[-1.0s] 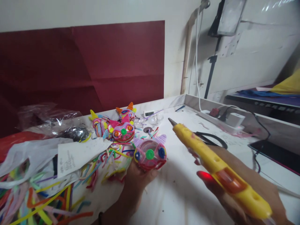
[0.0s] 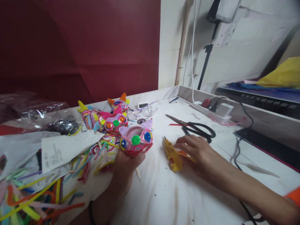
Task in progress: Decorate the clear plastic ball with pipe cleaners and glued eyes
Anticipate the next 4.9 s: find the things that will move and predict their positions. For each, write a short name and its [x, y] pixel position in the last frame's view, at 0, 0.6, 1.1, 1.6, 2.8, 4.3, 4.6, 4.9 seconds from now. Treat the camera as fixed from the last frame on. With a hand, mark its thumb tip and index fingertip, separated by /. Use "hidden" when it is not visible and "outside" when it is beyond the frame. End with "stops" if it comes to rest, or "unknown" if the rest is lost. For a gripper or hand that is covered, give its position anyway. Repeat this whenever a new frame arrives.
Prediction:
clear plastic ball decorated with lilac ears and blue eyes: [137, 140] [136, 139] [136, 140] [137, 141] [137, 141] [122, 137] [123, 146] [128, 154]
yellow hot glue gun: [174, 157] [179, 162] stops
small googly eye: hidden hidden hidden [154, 139] [150, 139] [133, 133] [136, 142] [141, 151]
right hand: [181, 154]/[172, 151] [160, 146]/[161, 147] [160, 146]/[162, 147] [156, 138]/[156, 142] [156, 136]/[154, 139] unknown

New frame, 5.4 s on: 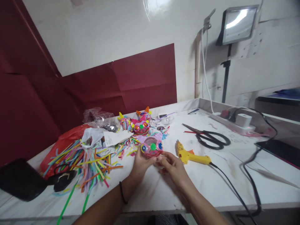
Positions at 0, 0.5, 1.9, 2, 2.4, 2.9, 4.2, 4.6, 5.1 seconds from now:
clear plastic ball decorated with lilac ears and blue eyes: [152, 146] [154, 146] [152, 149] [152, 150] [154, 150] [158, 144] [145, 148] [146, 147] [149, 145]
left hand: [157, 157]/[148, 145] [157, 157]/[150, 145] [160, 160]/[149, 146] [160, 160]/[149, 145] [158, 163]/[148, 143] [140, 149]/[131, 144] [134, 146]/[128, 143] [134, 146]/[129, 143] [132, 145]/[130, 142]
right hand: [158, 155]/[158, 154] [159, 155]/[159, 154] [159, 161]/[145, 134] [160, 161]/[145, 135] [162, 159]/[146, 135] [161, 152]/[151, 130] [150, 156]/[137, 137] [150, 156]/[138, 135] [152, 156]/[141, 133]

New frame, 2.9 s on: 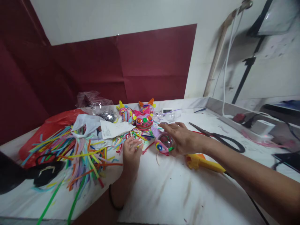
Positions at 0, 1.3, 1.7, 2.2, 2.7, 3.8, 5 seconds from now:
clear plastic ball decorated with lilac ears and blue eyes: [165, 142] [149, 146] [150, 145] [154, 142] [156, 142] [149, 135] [145, 133]
left hand: [143, 146]/[133, 139] [137, 142]/[130, 138] [136, 142]/[130, 138] [134, 140]/[131, 136] [138, 140]/[135, 136] [140, 143]/[136, 129] [140, 138]/[129, 127]
right hand: [170, 153]/[158, 126] [154, 155]/[141, 131] [156, 156]/[142, 129] [158, 156]/[146, 127] [169, 151]/[156, 124] [156, 142]/[147, 121] [152, 140]/[143, 121]

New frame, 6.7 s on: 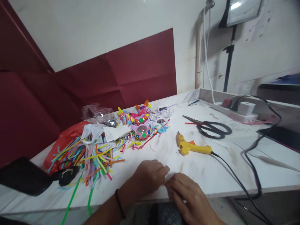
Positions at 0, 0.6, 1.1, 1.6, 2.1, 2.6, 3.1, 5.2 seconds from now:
right hand: [173, 188]/[165, 189] [176, 187]/[168, 188] [177, 186]/[169, 188] [168, 151]/[167, 149] [145, 136]/[147, 137] [152, 133]/[154, 132] [162, 124]/[163, 129] unknown

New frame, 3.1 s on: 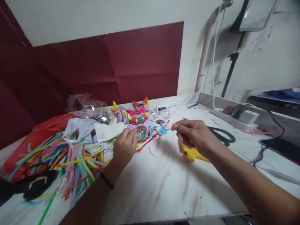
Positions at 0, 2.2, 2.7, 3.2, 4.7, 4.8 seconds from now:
light blue pipe cleaner: hidden hidden [100, 143] [127, 162] [140, 126] [140, 124]
left hand: [135, 134]/[137, 130] [106, 147]/[107, 150] [85, 152]/[89, 159] [104, 178]/[116, 175] [127, 128]/[130, 133] [128, 127]/[130, 133]

